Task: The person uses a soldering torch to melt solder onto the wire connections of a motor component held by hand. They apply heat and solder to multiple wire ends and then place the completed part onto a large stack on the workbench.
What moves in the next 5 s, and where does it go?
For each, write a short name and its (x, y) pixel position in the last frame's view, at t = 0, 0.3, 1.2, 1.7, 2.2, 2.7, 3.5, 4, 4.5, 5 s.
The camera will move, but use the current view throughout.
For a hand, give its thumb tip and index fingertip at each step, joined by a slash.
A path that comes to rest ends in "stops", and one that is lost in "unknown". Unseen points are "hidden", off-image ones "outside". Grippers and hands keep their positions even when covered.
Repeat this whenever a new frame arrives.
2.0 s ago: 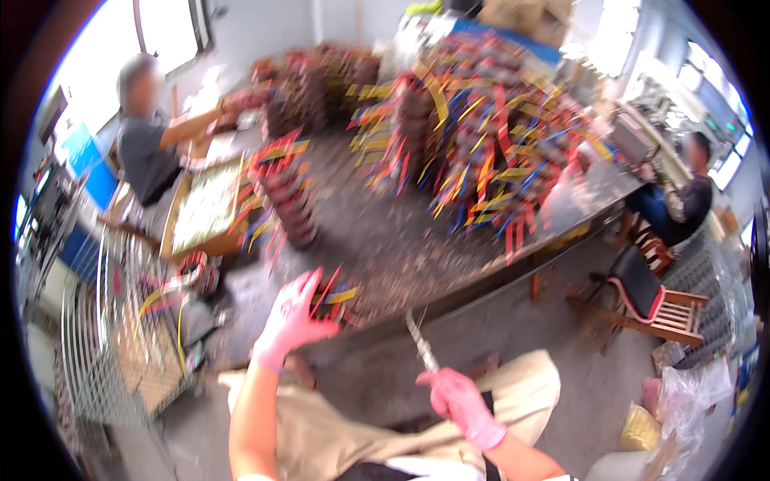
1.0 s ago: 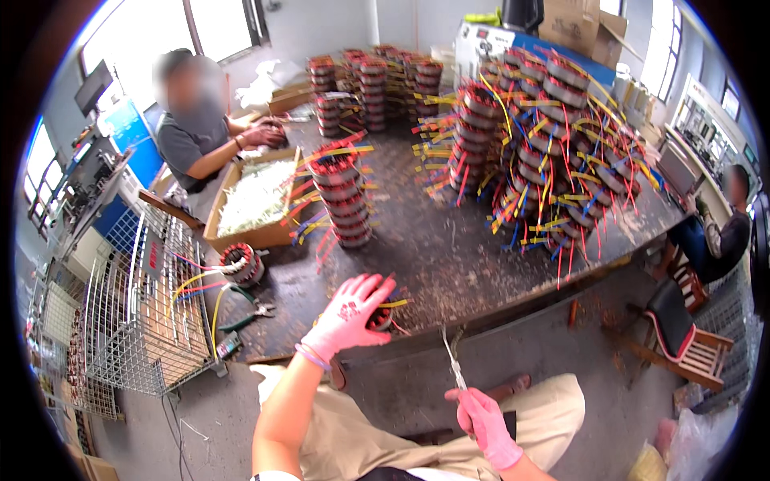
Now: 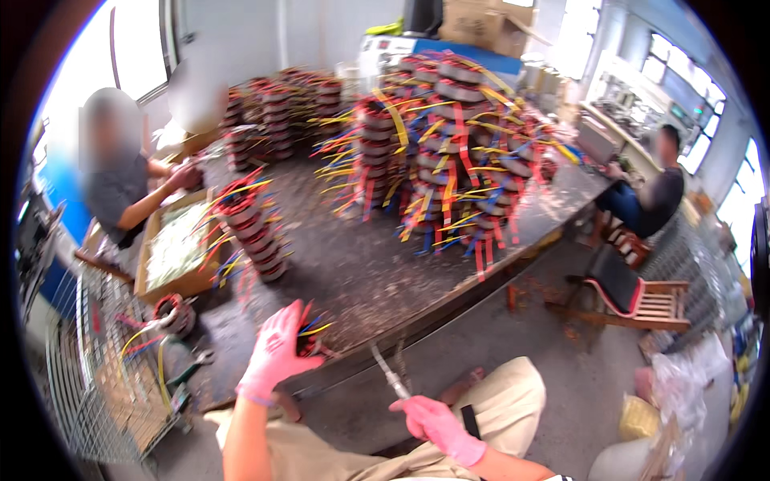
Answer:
motor stator with colored wires: (302, 340) (304, 337) (305, 334) (317, 338) (313, 336) (313, 341) (332, 317) (316, 333) (301, 338) (302, 338)
soldering torch with white handle: (396, 384) (398, 385) (398, 378) (407, 374) (412, 382) (409, 379) (426, 344) (423, 393) (401, 397) (390, 404)
left hand: (320, 363)/(300, 306) (321, 357)/(297, 304) (328, 345)/(300, 301) (341, 348)/(314, 300) (338, 349)/(312, 302) (338, 352)/(310, 303) (356, 336)/(325, 293) (329, 350)/(306, 302) (309, 359)/(295, 307) (308, 362)/(297, 309)
right hand: (408, 405)/(393, 410) (410, 405)/(395, 410) (412, 396)/(396, 397) (423, 392)/(406, 395) (426, 397)/(409, 400) (426, 394)/(409, 399) (446, 374)/(431, 361) (422, 388)/(432, 408) (415, 416)/(403, 418) (404, 419)/(390, 424)

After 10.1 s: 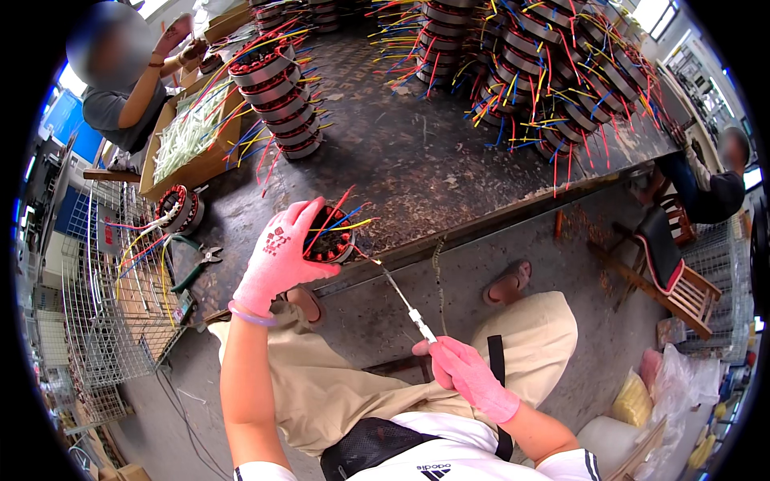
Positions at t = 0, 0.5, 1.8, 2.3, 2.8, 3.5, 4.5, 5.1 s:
soldering torch with white handle: (420, 322) (419, 324) (415, 323) (417, 323) (414, 322) (414, 322) (433, 315) (435, 313)
right hand: (434, 346)/(415, 353) (434, 348)/(414, 353) (430, 347)/(411, 355) (431, 348)/(412, 354) (429, 345)/(410, 353) (430, 347)/(410, 353) (448, 339)/(427, 345) (451, 339)/(432, 341)

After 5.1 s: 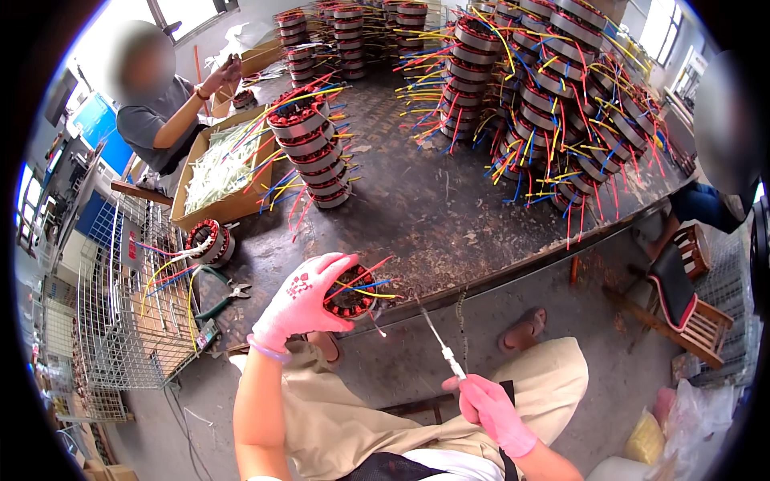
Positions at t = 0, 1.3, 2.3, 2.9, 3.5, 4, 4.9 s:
soldering torch with white handle: (451, 360) (430, 361) stops
right hand: (465, 384)/(447, 385) (443, 381)/(425, 387) stops

